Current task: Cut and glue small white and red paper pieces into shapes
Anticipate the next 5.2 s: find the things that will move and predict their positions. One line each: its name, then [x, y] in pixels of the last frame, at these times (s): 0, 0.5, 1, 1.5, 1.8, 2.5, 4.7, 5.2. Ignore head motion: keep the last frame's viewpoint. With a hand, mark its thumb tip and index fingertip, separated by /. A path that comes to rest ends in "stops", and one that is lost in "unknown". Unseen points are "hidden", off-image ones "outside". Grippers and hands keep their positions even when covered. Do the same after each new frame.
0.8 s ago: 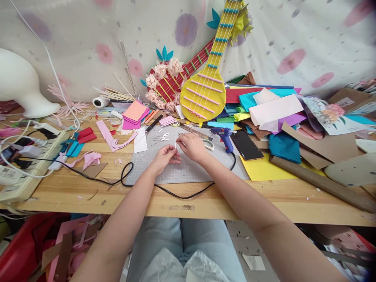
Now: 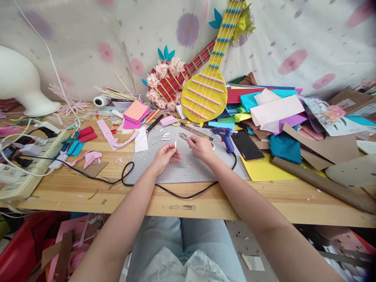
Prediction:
left hand: [178, 148]/[176, 149] [177, 151]/[177, 151] [143, 136]/[144, 139] [152, 139]/[151, 140] [155, 141]/[156, 140] [154, 138]/[155, 138] [162, 138]/[161, 138] [166, 134]/[166, 135]
right hand: [187, 139]/[190, 145] [178, 143]/[179, 140] [174, 137]/[176, 137] [181, 136]/[184, 141] [186, 151]/[182, 144] [183, 154]/[183, 144] [190, 143]/[189, 142] [197, 140]/[195, 141]

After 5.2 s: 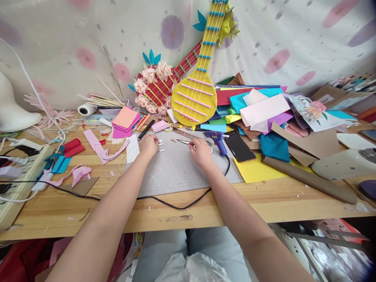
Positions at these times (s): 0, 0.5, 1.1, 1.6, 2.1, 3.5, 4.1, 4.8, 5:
white-handled scissors: [192, 144] [193, 145] [194, 144] [180, 150] [174, 155] stops
left hand: [159, 141]/[159, 142] [158, 142]/[158, 139] [162, 148]/[158, 142] [160, 149]/[154, 142] [160, 150]/[153, 141] [162, 151]/[157, 139] stops
right hand: [190, 146]/[189, 146] [200, 146]/[197, 143] [198, 148]/[201, 145] [177, 156]/[182, 147] [170, 164]/[178, 157] [172, 165]/[180, 159] stops

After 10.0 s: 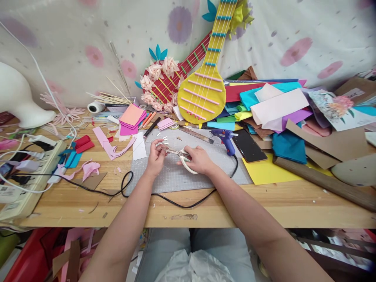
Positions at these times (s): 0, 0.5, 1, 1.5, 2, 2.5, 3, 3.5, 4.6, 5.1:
white-handled scissors: [182, 154] [188, 149] [198, 143] [196, 143] [195, 147] stops
left hand: [167, 149]/[163, 141] [164, 146]/[162, 142] [163, 153]/[162, 140] [155, 147]/[151, 141] [156, 150]/[156, 146] [154, 144]/[152, 139] [147, 138]/[144, 134] [147, 144]/[144, 141] [134, 143]/[133, 139] [154, 148]/[150, 145]
right hand: [177, 162]/[184, 156] [185, 152]/[192, 151] [198, 149]/[202, 144] [199, 149]/[201, 146] [183, 147]/[177, 139] [172, 157]/[169, 147] [149, 179]/[147, 166] [147, 163]/[142, 154] [164, 146]/[163, 146] [173, 144]/[170, 143]

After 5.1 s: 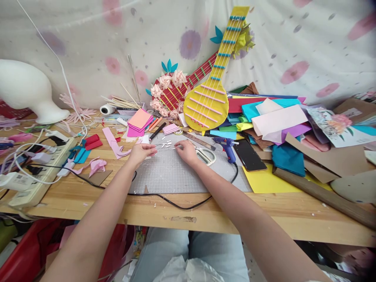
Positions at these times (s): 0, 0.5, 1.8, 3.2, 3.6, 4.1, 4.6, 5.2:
curved pink paper strip: [125, 154] [125, 154] [125, 154] [125, 154] [125, 154] [125, 154] [138, 143] [153, 133]
left hand: [159, 149]/[156, 147] [161, 147]/[159, 144] [152, 144]/[149, 142] [159, 147]/[157, 139] [167, 156]/[164, 146] [135, 146]/[132, 137] [137, 149]/[134, 143] [160, 134]/[159, 131]
right hand: [177, 147]/[174, 147] [177, 150]/[173, 146] [174, 150]/[161, 141] [199, 151]/[191, 142] [200, 151]/[193, 143] [199, 151]/[193, 144] [196, 144]/[198, 156] [185, 145]/[186, 143]

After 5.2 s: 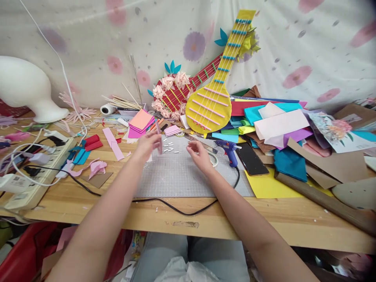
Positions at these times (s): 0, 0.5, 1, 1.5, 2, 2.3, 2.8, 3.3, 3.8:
curved pink paper strip: [159, 138] [182, 144] [188, 147] [189, 149] [189, 151] [188, 154] [183, 156] [180, 156] [180, 156]
left hand: [162, 136]/[161, 134] [183, 147]/[183, 144] [167, 140]/[164, 142] [159, 145]/[158, 145] [161, 148]/[159, 148] [162, 149]/[159, 149] [153, 144]/[151, 147] [151, 143]/[151, 151] [146, 145]/[146, 144]
right hand: [187, 148]/[188, 146] [180, 152]/[183, 154] [186, 151]/[187, 146] [187, 153]/[193, 139] [188, 152]/[194, 140] [187, 151]/[193, 140] [185, 155]/[188, 141] [184, 138]/[184, 142] [177, 145]/[176, 147]

